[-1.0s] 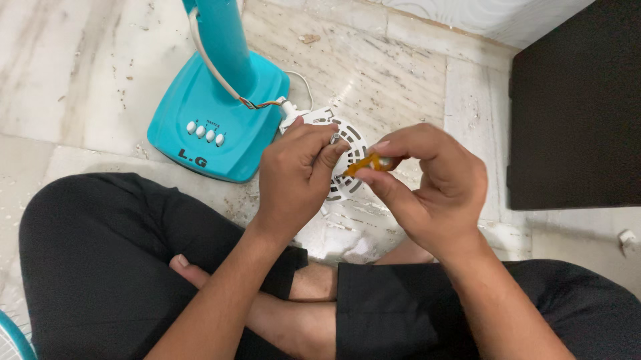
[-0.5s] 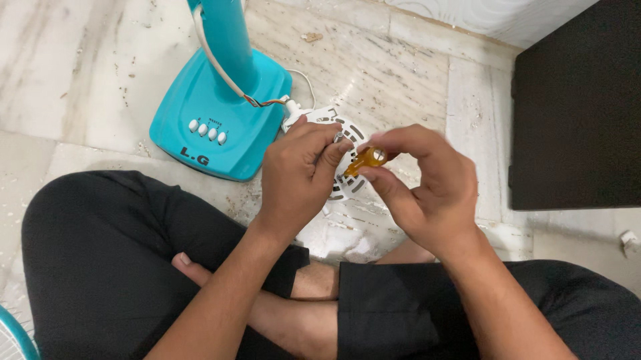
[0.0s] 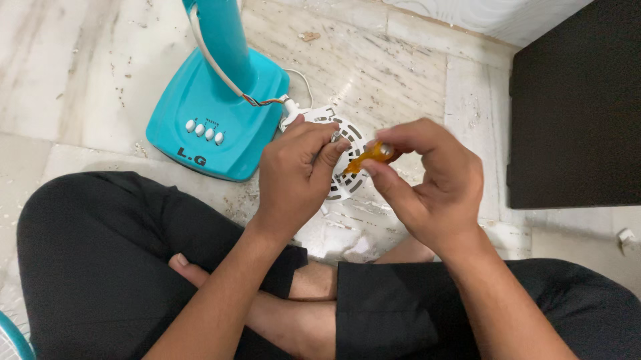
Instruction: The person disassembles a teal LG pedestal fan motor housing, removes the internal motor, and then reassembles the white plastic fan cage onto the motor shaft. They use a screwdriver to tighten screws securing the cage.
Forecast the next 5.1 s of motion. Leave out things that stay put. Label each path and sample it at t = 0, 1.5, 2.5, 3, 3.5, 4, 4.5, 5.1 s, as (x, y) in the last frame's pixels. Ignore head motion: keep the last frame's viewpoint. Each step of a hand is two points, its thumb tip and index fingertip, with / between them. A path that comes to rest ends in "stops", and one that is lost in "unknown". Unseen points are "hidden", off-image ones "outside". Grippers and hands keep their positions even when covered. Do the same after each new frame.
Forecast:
right hand: (367, 164)/(377, 135) (360, 167)/(354, 134) (360, 169)/(345, 131) (360, 169)/(361, 126) (354, 169)/(353, 137) (355, 173)/(344, 132) (351, 170)/(362, 149) (354, 170)/(356, 150)

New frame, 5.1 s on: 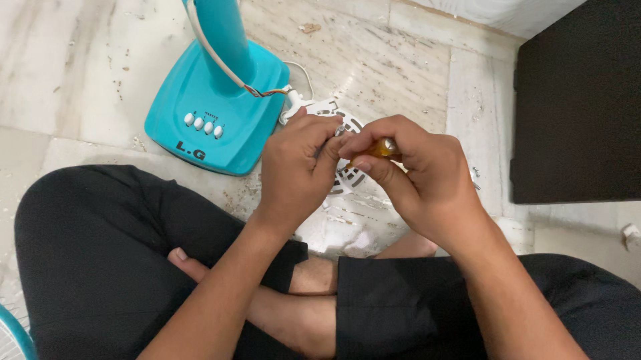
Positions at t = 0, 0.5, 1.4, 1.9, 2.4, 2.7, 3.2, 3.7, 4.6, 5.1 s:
right hand: (355, 164)/(357, 143) (352, 164)/(347, 128) (356, 162)/(346, 121) (363, 164)/(371, 131) (366, 164)/(362, 137) (362, 165)/(373, 138) (351, 171)/(352, 142) (364, 162)/(369, 145) (359, 160)/(381, 136) (367, 163)/(369, 142)

